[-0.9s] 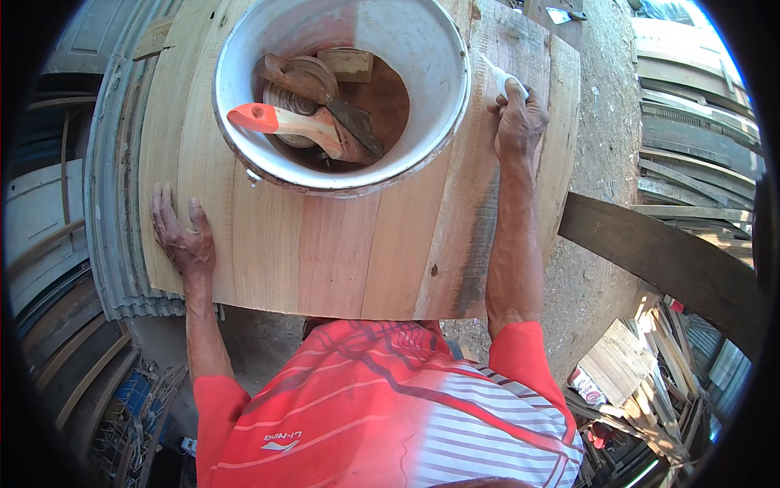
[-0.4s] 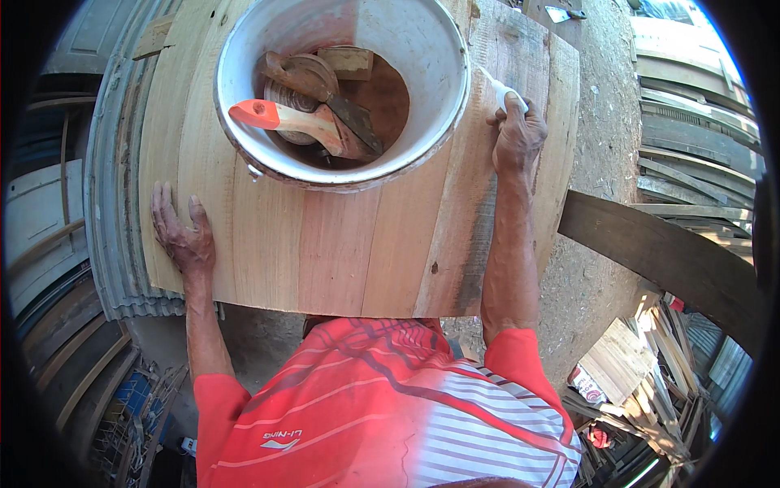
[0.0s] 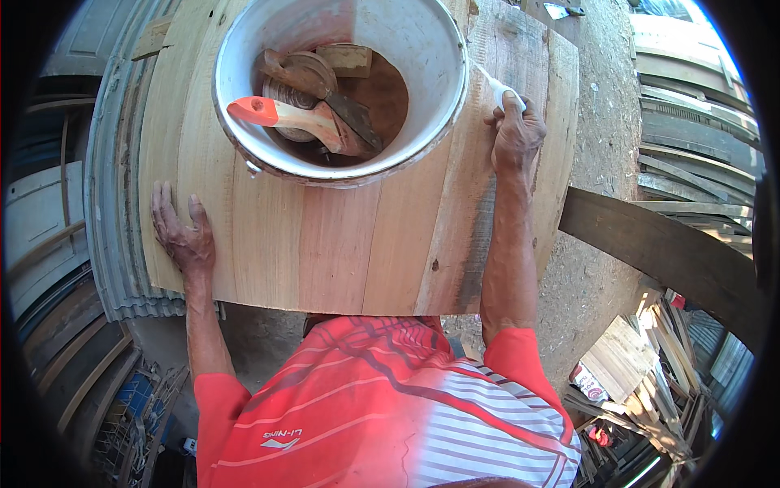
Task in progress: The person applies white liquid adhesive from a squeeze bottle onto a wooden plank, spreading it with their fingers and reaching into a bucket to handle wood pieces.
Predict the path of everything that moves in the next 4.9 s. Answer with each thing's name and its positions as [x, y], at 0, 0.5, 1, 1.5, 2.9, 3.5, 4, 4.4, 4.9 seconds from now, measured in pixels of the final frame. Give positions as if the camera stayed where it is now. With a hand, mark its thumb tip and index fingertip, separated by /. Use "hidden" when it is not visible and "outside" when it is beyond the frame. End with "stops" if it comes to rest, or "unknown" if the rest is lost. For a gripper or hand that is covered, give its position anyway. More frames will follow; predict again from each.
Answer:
small white squeeze bottle of glue: [505, 96] [511, 145] [321, 259] [261, 204] [247, 196] stops
left hand: [191, 197]/[165, 183] [263, 233]/[235, 195] [311, 266]/[332, 229] [275, 203]/[265, 182] [260, 192]/[252, 173] stops
right hand: [510, 94]/[500, 95] [521, 152]/[503, 138] [404, 233]/[410, 206] [370, 96]/[369, 88] [481, 21]/[485, 26] [476, 32]/[484, 37] [477, 50]/[483, 55] [479, 46]/[484, 48] [481, 27]/[484, 30]

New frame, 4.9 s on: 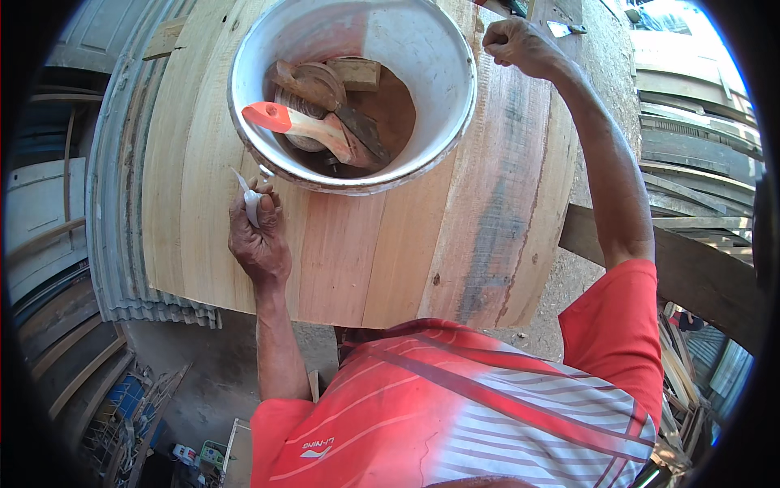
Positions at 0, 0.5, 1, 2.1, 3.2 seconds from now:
small white squeeze bottle of glue: [252, 206] [253, 205] [251, 205] [245, 196] [239, 194]
left hand: [266, 200]/[256, 183] [266, 200]/[257, 184] [267, 199]/[258, 185] [257, 195]/[252, 178] [252, 189]/[248, 176]
right hand: [486, 45]/[489, 47] [484, 28]/[486, 29] [481, 46]/[483, 49] [490, 63]/[488, 60] [474, 68]/[476, 73]

